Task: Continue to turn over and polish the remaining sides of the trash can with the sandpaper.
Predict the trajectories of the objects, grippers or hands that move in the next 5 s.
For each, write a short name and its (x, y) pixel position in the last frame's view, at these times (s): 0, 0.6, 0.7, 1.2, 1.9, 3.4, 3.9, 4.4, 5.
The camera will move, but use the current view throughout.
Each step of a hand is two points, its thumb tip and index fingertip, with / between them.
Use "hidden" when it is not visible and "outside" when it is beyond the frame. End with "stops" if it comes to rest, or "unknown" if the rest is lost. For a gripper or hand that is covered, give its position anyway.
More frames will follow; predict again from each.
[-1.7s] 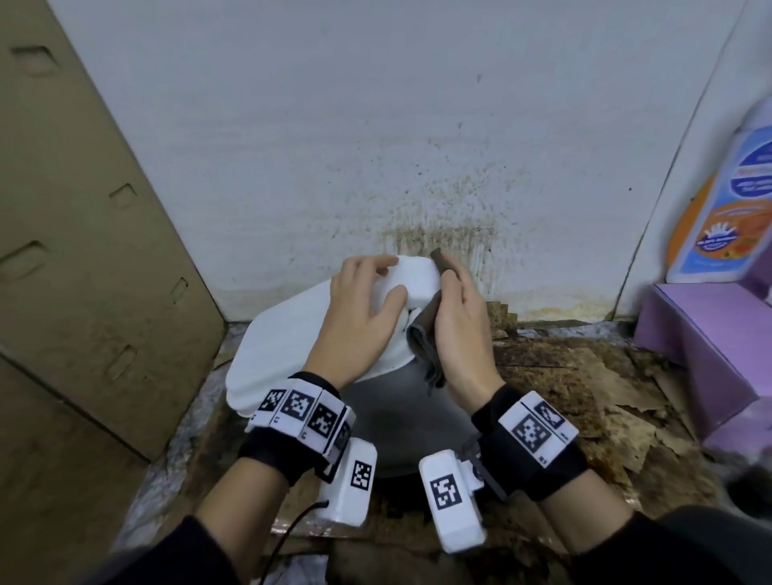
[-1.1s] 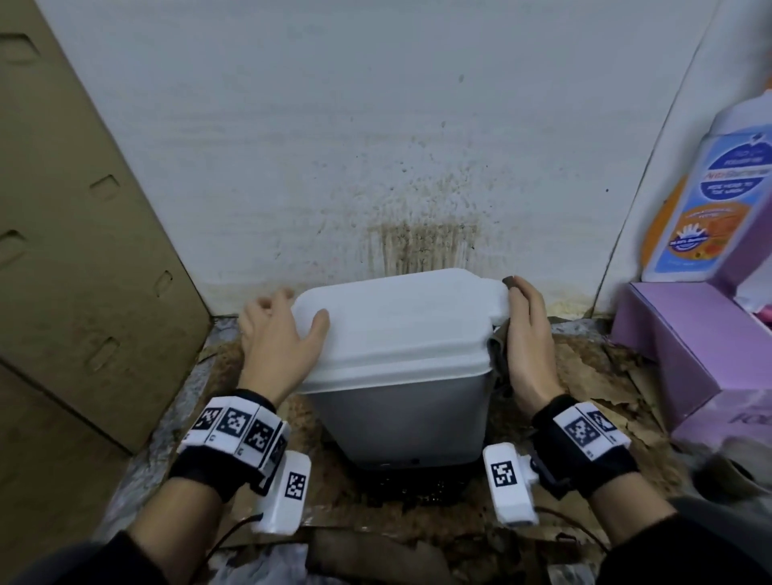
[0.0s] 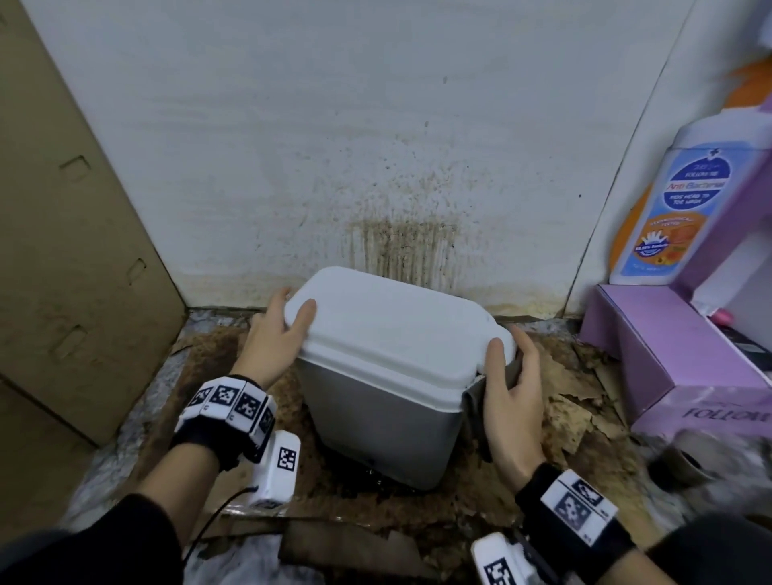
grey trash can with white lid: (392, 374) (391, 370) (391, 368) (392, 362) (411, 345) (366, 370) (320, 372) (325, 364) (324, 359)
folded dark sandpaper: (480, 398) (535, 344) (516, 319) (489, 312) (502, 341) (418, 357) (376, 376) (342, 361) (408, 426)
left hand: (316, 295)/(295, 285) (349, 329)/(304, 333) (360, 338)/(333, 337) (405, 355)/(317, 333) (379, 322)/(349, 273) (380, 324)/(373, 290) (327, 335)/(306, 294) (323, 337)/(305, 297) (319, 338)/(303, 298)
right hand: (503, 343)/(517, 324) (559, 314)/(561, 292) (533, 291)/(530, 266) (449, 315)/(444, 291) (449, 331)/(480, 303) (430, 346)/(426, 324) (398, 343)/(389, 325) (346, 359)/(347, 325) (408, 420)/(414, 400)

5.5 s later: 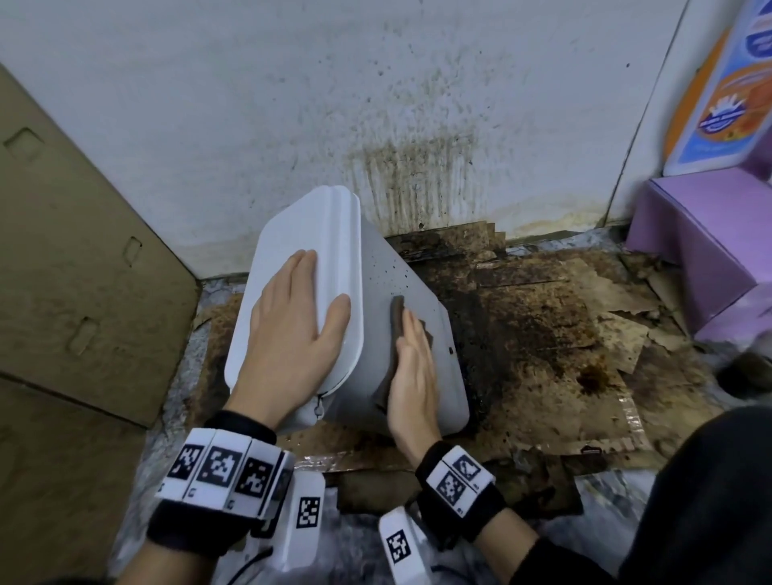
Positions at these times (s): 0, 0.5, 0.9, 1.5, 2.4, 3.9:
grey trash can with white lid: (350, 316) (345, 318) (344, 316) (337, 309) stops
folded dark sandpaper: (393, 344) (435, 372) (374, 322) (385, 289) (370, 278) (401, 310)
right hand: (407, 340)/(407, 304) (441, 368)/(438, 337) (383, 334)/(384, 293) (381, 273)/(387, 244) (362, 246)/(367, 220) (397, 298)/(403, 267)

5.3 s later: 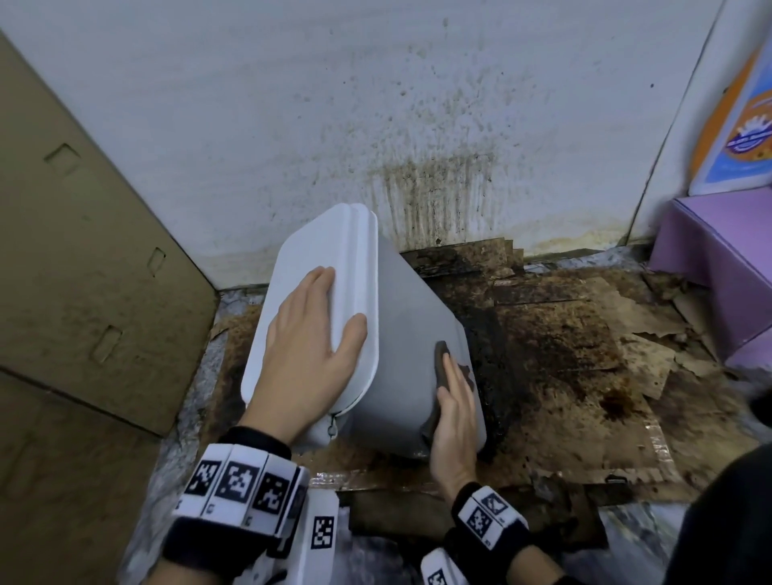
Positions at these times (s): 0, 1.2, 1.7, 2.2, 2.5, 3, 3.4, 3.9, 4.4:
grey trash can with white lid: (365, 335) (370, 333) (376, 338) (430, 340) (439, 341) (446, 331) (444, 343) (440, 345) (447, 340)
folded dark sandpaper: (439, 384) (432, 360) (447, 330) (505, 297) (522, 295) (530, 313) (524, 312) (531, 264) (553, 284)
left hand: (358, 315)/(333, 268) (370, 311)/(344, 263) (413, 297)/(387, 253) (378, 294)/(369, 271) (412, 306)/(368, 306) (409, 281)/(382, 263) (404, 292)/(373, 277) (388, 336)/(338, 351) (363, 299)/(346, 301)
right hand: (447, 389)/(446, 351) (435, 376)/(438, 344) (454, 289)/(433, 263) (457, 289)/(505, 237) (460, 304)/(537, 243) (454, 313)/(565, 265) (464, 302)/(555, 272) (497, 216)/(527, 201) (526, 226)/(565, 209)

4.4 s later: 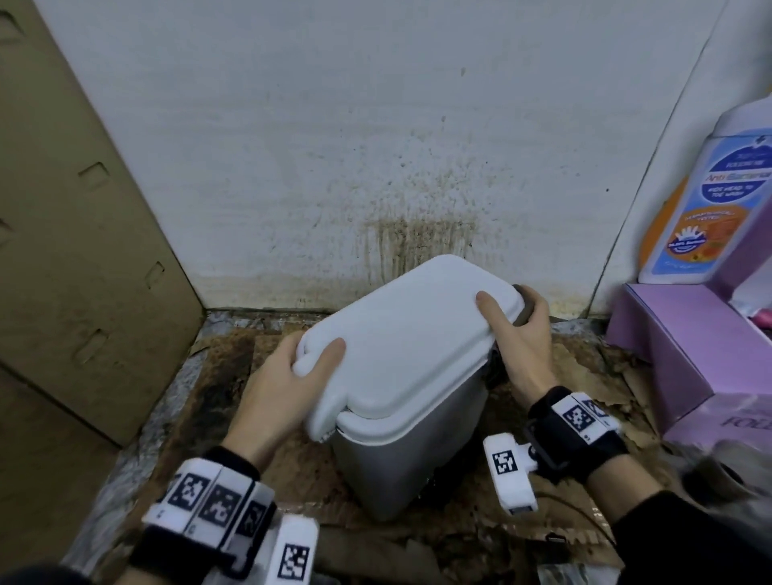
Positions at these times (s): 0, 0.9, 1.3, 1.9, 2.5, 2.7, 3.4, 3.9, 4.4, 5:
grey trash can with white lid: (408, 380) (415, 383) (415, 383) (417, 385) (374, 371) (360, 366) (354, 361) (344, 361) (336, 359) (335, 364)
folded dark sandpaper: (504, 344) (484, 404) (527, 377) (513, 421) (464, 378) (440, 354) (400, 334) (434, 378) (416, 367) (426, 372)
left hand: (341, 335)/(326, 335) (332, 325)/(277, 341) (332, 329)/(292, 344) (329, 315)/(306, 314) (450, 312)/(437, 285) (424, 311)/(402, 276) (376, 302)/(369, 263) (368, 302)/(362, 263) (350, 300)/(347, 261) (350, 300)/(346, 262)
right hand: (484, 293)/(520, 283) (547, 352)/(558, 335) (531, 317)/(508, 321) (545, 338)/(543, 323) (493, 329)/(489, 302) (465, 319)/(454, 293) (409, 321)/(414, 285) (442, 367)/(446, 346) (434, 352)/(434, 327) (436, 378)/(437, 348)

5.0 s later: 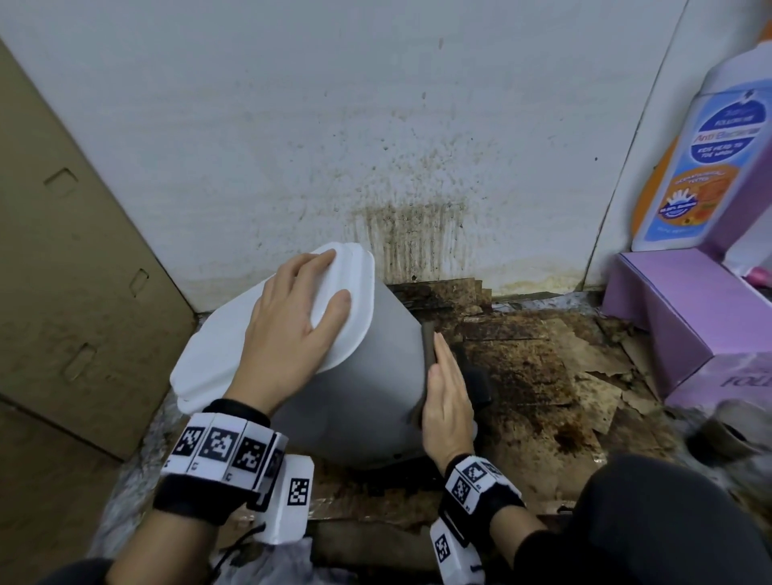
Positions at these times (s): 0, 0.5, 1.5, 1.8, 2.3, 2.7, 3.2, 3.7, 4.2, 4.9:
grey trash can with white lid: (332, 359) (325, 356) (323, 360) (321, 359) (315, 356) (320, 356) (312, 359) (308, 361) stops
folded dark sandpaper: (427, 359) (424, 361) (432, 358) (427, 355) (372, 319) (428, 359) (382, 300) (353, 264) (348, 281) (327, 313)
left hand: (341, 293)/(334, 253) (328, 293)/(323, 252) (351, 300)/(343, 257) (339, 298)/(333, 257) (327, 294)/(322, 253) (329, 286)/(325, 249) (317, 282)/(329, 252) (318, 288)/(318, 252) (320, 288)/(319, 254) (311, 289)/(314, 257)
right hand: (438, 364)/(436, 334) (445, 362)/(440, 336) (435, 319)/(429, 322) (436, 320)/(428, 325) (379, 308)/(380, 275) (429, 353)/(438, 333) (390, 297)/(388, 265) (353, 247)/(345, 225) (351, 251)/(336, 249) (340, 304)/(339, 257)

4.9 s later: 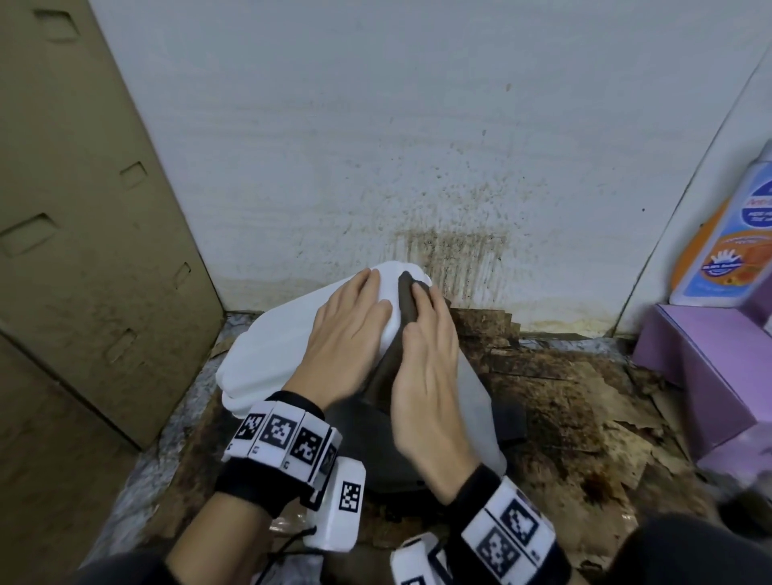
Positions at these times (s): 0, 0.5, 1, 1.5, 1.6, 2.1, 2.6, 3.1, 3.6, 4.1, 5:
folded dark sandpaper: (398, 332) (424, 304) (469, 382) (424, 352) (438, 352) (464, 388) (437, 367) (466, 389) (414, 335) (458, 375) (438, 285)
left hand: (377, 305)/(379, 274) (393, 299)/(377, 266) (397, 301)/(380, 267) (390, 301)/(376, 268) (386, 298)/(373, 267) (385, 296)/(370, 268) (379, 298)/(365, 268) (380, 298)/(367, 268) (375, 296)/(361, 267) (384, 301)/(370, 270) (414, 304)/(403, 280)
right hand: (414, 325)/(414, 278) (432, 275)/(418, 253) (475, 357)/(460, 345) (444, 328)/(437, 295) (454, 354)/(448, 322) (484, 385)/(479, 358) (450, 378)/(451, 340) (481, 402)/(480, 374) (424, 328)/(424, 295) (460, 343)/(451, 329) (437, 285)/(438, 259)

